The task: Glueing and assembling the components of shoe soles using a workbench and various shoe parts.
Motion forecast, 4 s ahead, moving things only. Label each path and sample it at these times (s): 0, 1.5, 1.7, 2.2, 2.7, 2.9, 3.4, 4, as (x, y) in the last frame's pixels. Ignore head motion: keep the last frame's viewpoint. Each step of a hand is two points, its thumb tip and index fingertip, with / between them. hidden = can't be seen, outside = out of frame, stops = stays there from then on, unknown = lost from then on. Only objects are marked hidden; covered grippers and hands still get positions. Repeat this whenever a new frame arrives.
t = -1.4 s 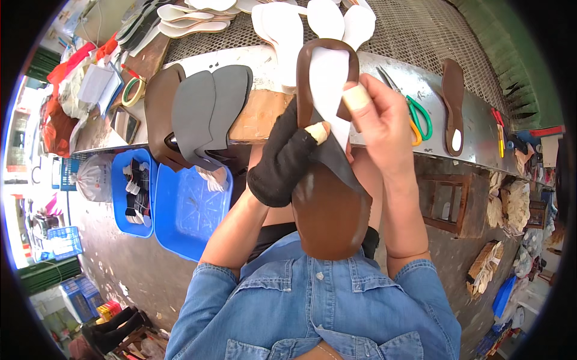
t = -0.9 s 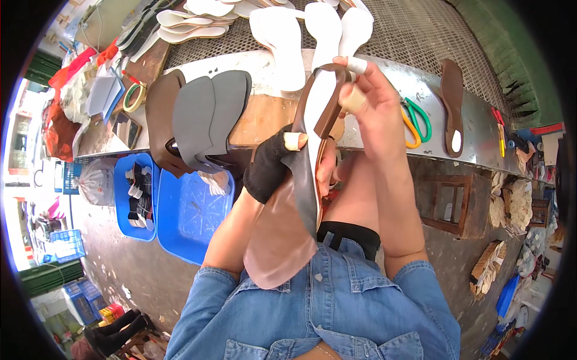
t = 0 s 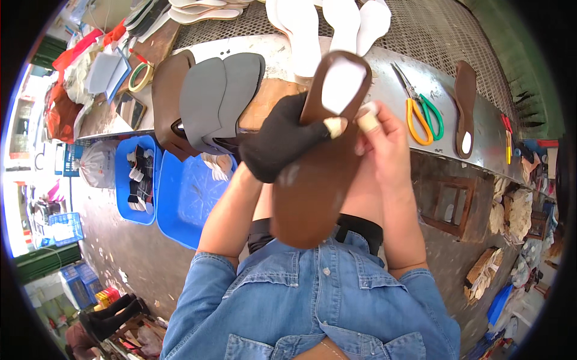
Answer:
brown leather-covered insole: (320, 153) (273, 120) (310, 112) (329, 142) (326, 133) (334, 137) (365, 85) (359, 109)
left hand: (341, 124)/(341, 116) (326, 167)/(329, 131) (330, 191)/(345, 153) (324, 130)/(324, 123) (319, 120)/(320, 122) (331, 128)/(330, 117) (331, 90)/(326, 72) (352, 106)/(346, 105)
right hand: (370, 109)/(364, 111) (360, 123)/(347, 124) (348, 129)/(343, 134) (349, 103)/(353, 98) (340, 122)/(349, 102) (360, 98)/(354, 107) (360, 109)/(364, 92) (371, 108)/(358, 97)

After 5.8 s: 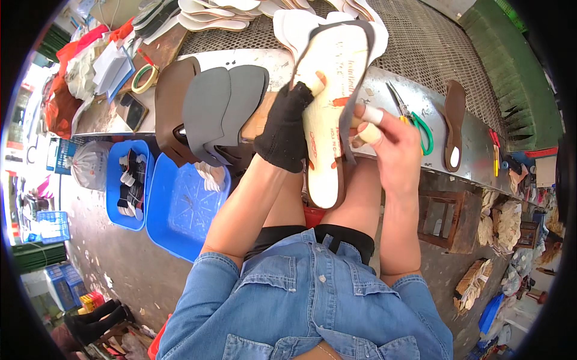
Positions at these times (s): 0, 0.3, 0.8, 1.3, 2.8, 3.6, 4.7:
brown leather-covered insole: (330, 112) (336, 117) (338, 103) (351, 108) (343, 122) (332, 126) (337, 120)
left hand: (317, 80)/(333, 71) (329, 82)/(340, 75) (340, 128)/(321, 80) (340, 136)/(330, 91) (348, 130)/(329, 117) (324, 93)/(335, 89) (329, 106)/(325, 93)
right hand: (355, 126)/(350, 110) (339, 129)/(337, 121) (388, 111)/(399, 96) (390, 126)/(402, 122) (400, 130)/(402, 126) (337, 155)/(337, 146) (352, 114)/(355, 122)

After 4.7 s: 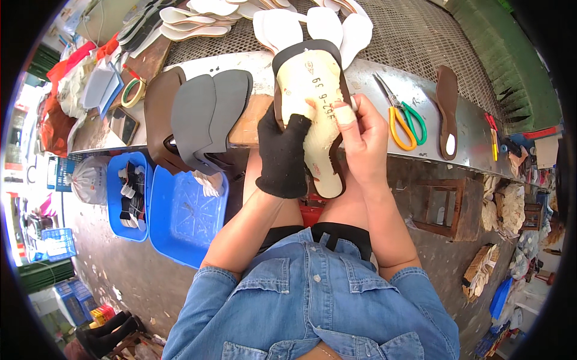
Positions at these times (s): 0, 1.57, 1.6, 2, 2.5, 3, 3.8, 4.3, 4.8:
brown leather-covered insole: (317, 117) (446, 105) stops
grey-backed leather cover piece: (193, 120) (196, 113) (197, 112) (195, 101) (309, 117) (322, 125) (324, 135) (325, 131) (182, 146)
grey-backed brown leather cover piece: hidden hidden hidden hidden hidden (331, 134) (332, 138) (331, 134) (424, 140)
left hand: (308, 104)/(306, 91) (191, 107)/(178, 107) (186, 106)/(172, 107) (200, 100)/(201, 94) (315, 131)/(313, 126) (336, 153)/(322, 141) (323, 150)/(311, 149) (329, 149)/(317, 136) (134, 144)/(148, 123)
right hand: (334, 110)/(338, 117) (417, 132)/(422, 122) (405, 132)/(409, 121) (324, 149)/(324, 132) (348, 136)/(355, 117) (345, 159)/(341, 145) (338, 159)/(332, 145) (332, 150)/(334, 143) (474, 154)/(468, 137)

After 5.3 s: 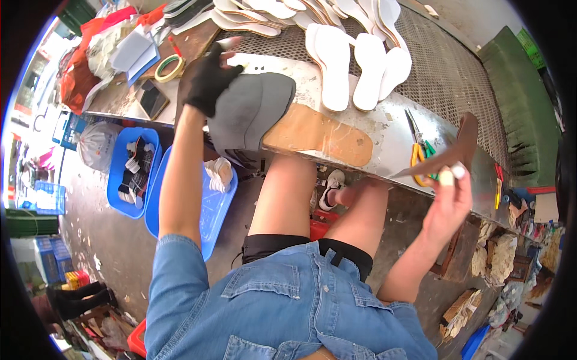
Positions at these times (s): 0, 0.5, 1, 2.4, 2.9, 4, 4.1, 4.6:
grey-backed brown leather cover piece: (440, 160) (317, 149) (330, 127) (318, 158) (327, 105) (364, 125) (363, 121) (364, 131)
white insole with printed cream underside: (334, 67) (332, 59) (395, 81) (351, 150) (362, 113) (391, 138) (388, 138) (384, 140)
left hand: (243, 77)/(242, 53) (301, 142)/(310, 139) (321, 114)/(326, 111) (330, 92)/(340, 106) (336, 134)/(347, 119) (358, 159)/(358, 142) (359, 168)/(356, 154) (363, 163)/(353, 151)
right hand: (444, 173)/(449, 164) (334, 76)/(352, 64) (404, 91)/(392, 79) (353, 183)/(350, 171) (382, 159)/(373, 162) (405, 149)/(401, 125) (400, 148)/(396, 125) (400, 143)/(399, 120)

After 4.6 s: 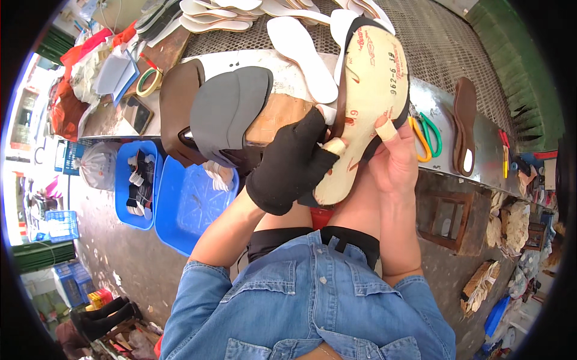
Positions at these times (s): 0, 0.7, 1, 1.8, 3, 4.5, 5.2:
grey-backed brown leather cover piece: (341, 112) (329, 118) (328, 120) (357, 128) (365, 161) (380, 125) (327, 85)
white insole with printed cream underside: (362, 119) (353, 129) (355, 128) (330, 124) (336, 135) (365, 108) (306, 106)
left hand: (344, 147)/(332, 136) (320, 106)/(331, 102) (352, 140)/(356, 125) (326, 139)/(319, 136) (333, 144)/(339, 128) (338, 90)/(341, 52) (296, 107)/(303, 89)
right hand: (382, 120)/(379, 95) (365, 137)/(361, 110) (366, 138)/(359, 117) (374, 139)/(378, 137) (354, 128)/(346, 127) (416, 109)/(417, 100) (386, 150)/(393, 137)

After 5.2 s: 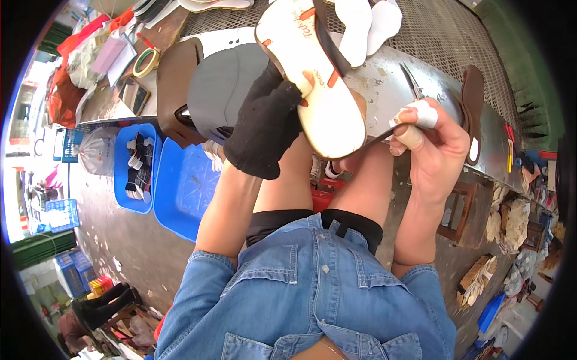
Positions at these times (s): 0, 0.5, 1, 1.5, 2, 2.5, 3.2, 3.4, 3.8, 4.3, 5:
grey-backed brown leather cover piece: (334, 54) (357, 82) (355, 135) (351, 124) (340, 140) (351, 150) (355, 153) (351, 150) (341, 147) (304, 172) (273, 164)
white insole with printed cream underside: (311, 76) (325, 85) (327, 111) (339, 60) (340, 68) (352, 80) (359, 75) (355, 81) (343, 83) (367, 137) (338, 124)
left hand: (300, 76)/(308, 60) (326, 111)/(325, 73) (314, 102)/(330, 94) (344, 97)/(352, 79) (331, 92)/(336, 84) (344, 104)/(341, 81) (352, 110)/(353, 90) (344, 102)/(348, 87) (354, 110)/(347, 91) (311, 97)/(336, 105) (349, 157)/(328, 91)
right hand: (396, 126)/(404, 112) (367, 123)/(374, 113) (384, 116)/(374, 87) (371, 95)/(374, 84) (345, 124)/(351, 113) (392, 88)/(400, 99) (359, 94)/(360, 92) (362, 101)/(361, 89) (368, 121)/(366, 121) (375, 104)/(371, 117) (371, 104)/(353, 107)

